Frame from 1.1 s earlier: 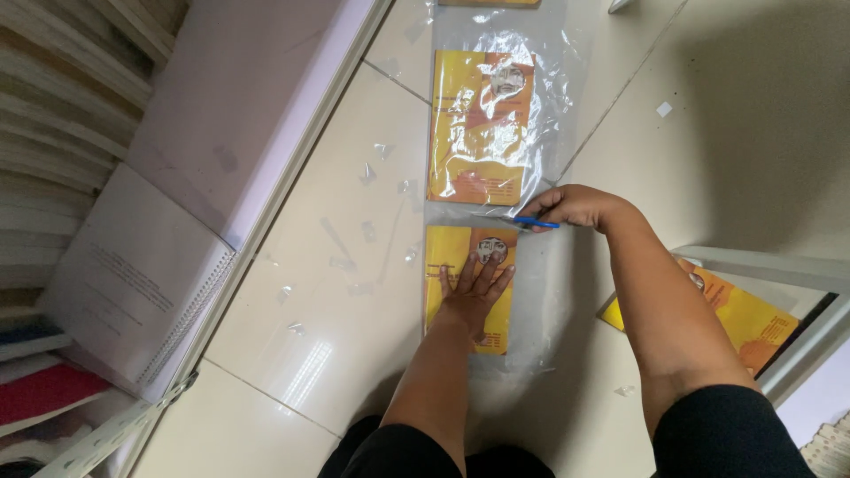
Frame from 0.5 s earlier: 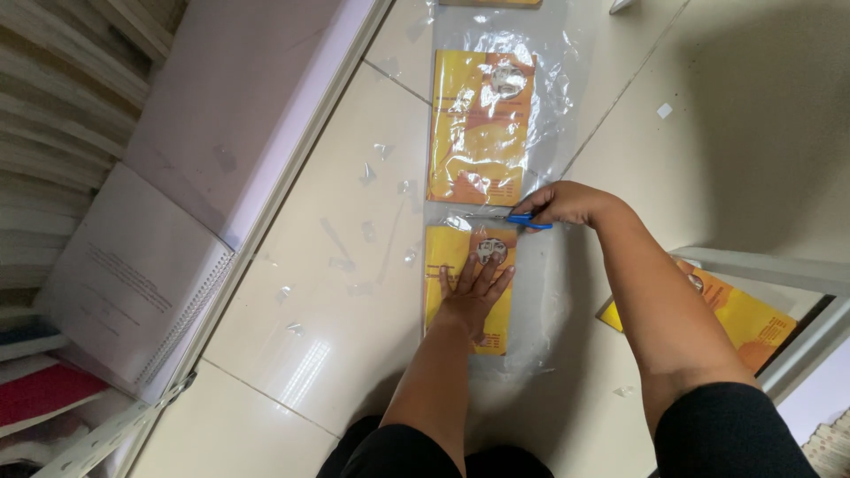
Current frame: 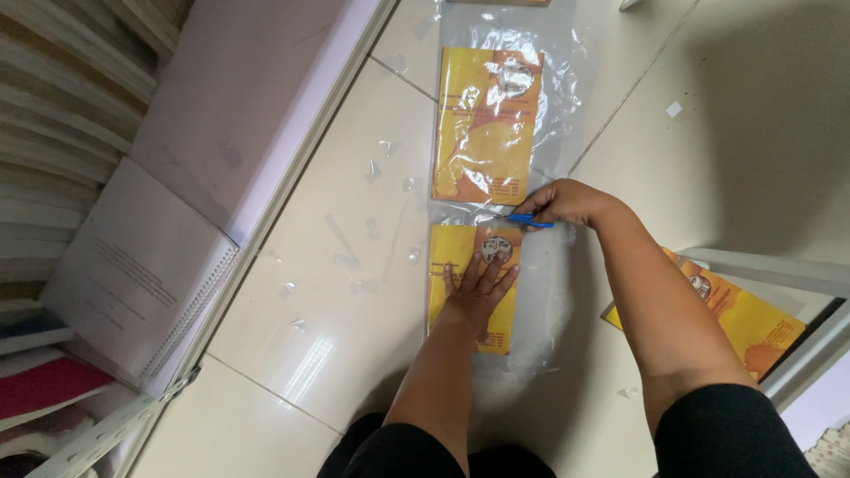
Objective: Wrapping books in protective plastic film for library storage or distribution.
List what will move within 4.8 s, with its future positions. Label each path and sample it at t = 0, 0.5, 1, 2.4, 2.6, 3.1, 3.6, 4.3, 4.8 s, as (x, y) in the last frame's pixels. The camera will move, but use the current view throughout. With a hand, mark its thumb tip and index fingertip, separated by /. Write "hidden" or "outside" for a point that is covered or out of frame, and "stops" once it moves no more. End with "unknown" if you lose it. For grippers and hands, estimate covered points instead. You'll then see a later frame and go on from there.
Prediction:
blue-handled scissors: (519, 219) (508, 216) (503, 221) (478, 217) (476, 217) (474, 215) (465, 216) (597, 206) (606, 206)
right hand: (535, 226)/(516, 216) (526, 224)/(509, 213) (520, 229)/(502, 219) (493, 227)/(477, 215) (493, 228)/(476, 216) (493, 223)/(476, 213) (485, 228)/(466, 213) (587, 234)/(619, 206) (573, 228)/(627, 196)

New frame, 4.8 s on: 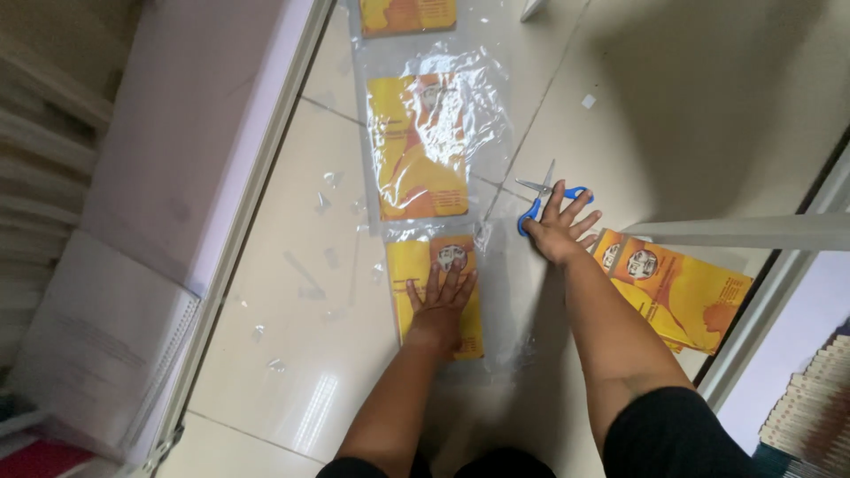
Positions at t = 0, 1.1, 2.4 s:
left hand: (458, 350)/(474, 271) (518, 216)/(485, 170) (476, 208)/(464, 167)
right hand: (521, 222)/(564, 183) (526, 233)/(567, 195) (532, 236)/(566, 195)

